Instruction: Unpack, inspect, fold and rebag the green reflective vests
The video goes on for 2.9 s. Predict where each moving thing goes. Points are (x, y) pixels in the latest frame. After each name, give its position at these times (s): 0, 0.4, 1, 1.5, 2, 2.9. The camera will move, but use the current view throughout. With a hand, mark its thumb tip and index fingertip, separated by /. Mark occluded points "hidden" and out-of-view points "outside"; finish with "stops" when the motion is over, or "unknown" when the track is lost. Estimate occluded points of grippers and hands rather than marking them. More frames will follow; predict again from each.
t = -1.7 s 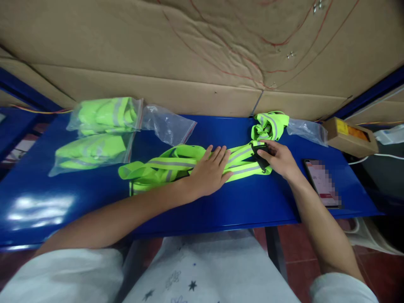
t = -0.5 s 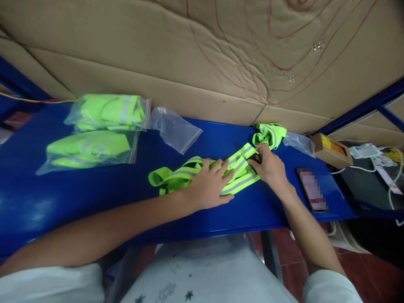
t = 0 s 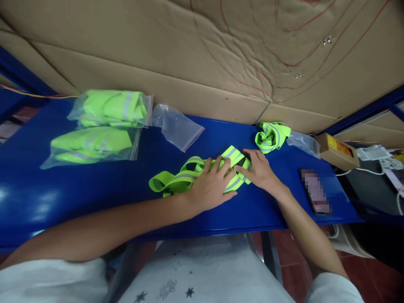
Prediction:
green reflective strap vest with black buckle: (205, 174) (228, 169) (230, 175) (218, 168) (198, 172) (191, 186)
left hand: (234, 192)/(233, 170) (223, 190)/(226, 166) (240, 195)/(229, 168) (227, 188)/(217, 187) (218, 182)/(218, 175) (221, 180)/(232, 170)
right hand: (237, 164)/(241, 155) (251, 157)/(253, 146) (238, 166)/(238, 154) (256, 149)/(251, 145) (243, 167)/(238, 155) (234, 175)/(231, 161)

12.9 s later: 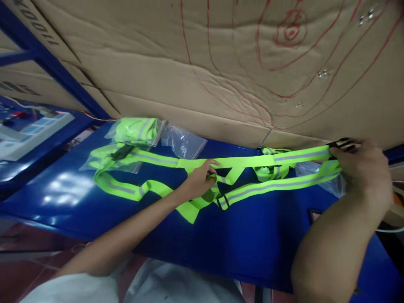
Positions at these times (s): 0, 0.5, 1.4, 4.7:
green reflective strap vest with black buckle: (211, 175) (191, 181) (190, 189) hidden
left hand: (215, 179)/(218, 167) (206, 169)/(205, 158) (213, 193)/(220, 175) unknown
right hand: (331, 147)/(343, 139) (227, 182)/(224, 178) (242, 174)/(241, 170) unknown

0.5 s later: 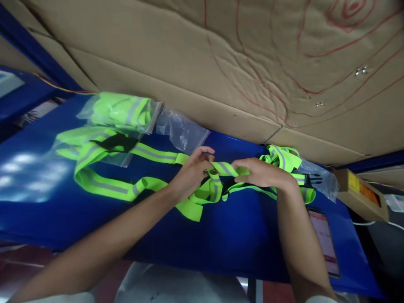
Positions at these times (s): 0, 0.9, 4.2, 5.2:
green reflective strap vest with black buckle: (196, 178) (192, 186) hidden (208, 183)
left hand: (216, 167)/(213, 154) (216, 190)/(225, 171) unknown
right hand: (234, 180)/(230, 176) (252, 173)/(249, 168) unknown

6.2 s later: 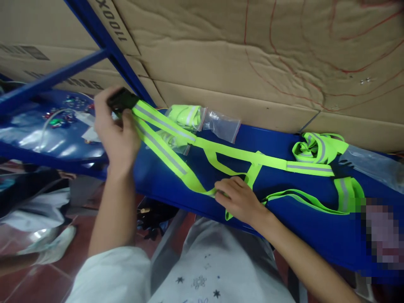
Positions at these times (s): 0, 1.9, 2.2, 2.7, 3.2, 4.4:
green reflective strap vest with black buckle: (240, 168) (221, 168) (229, 161) (238, 161) (252, 162) (249, 175)
right hand: (219, 194)/(217, 199) (329, 175)/(334, 177) outside/(400, 172) unknown

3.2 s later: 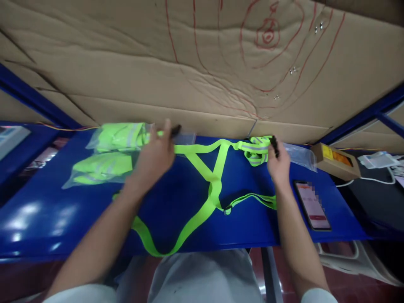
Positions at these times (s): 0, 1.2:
green reflective strap vest with black buckle: (208, 175) (209, 189)
left hand: (173, 140)/(169, 122) (207, 183)/(212, 160)
right hand: (270, 146)/(271, 134) (235, 179)/(226, 156)

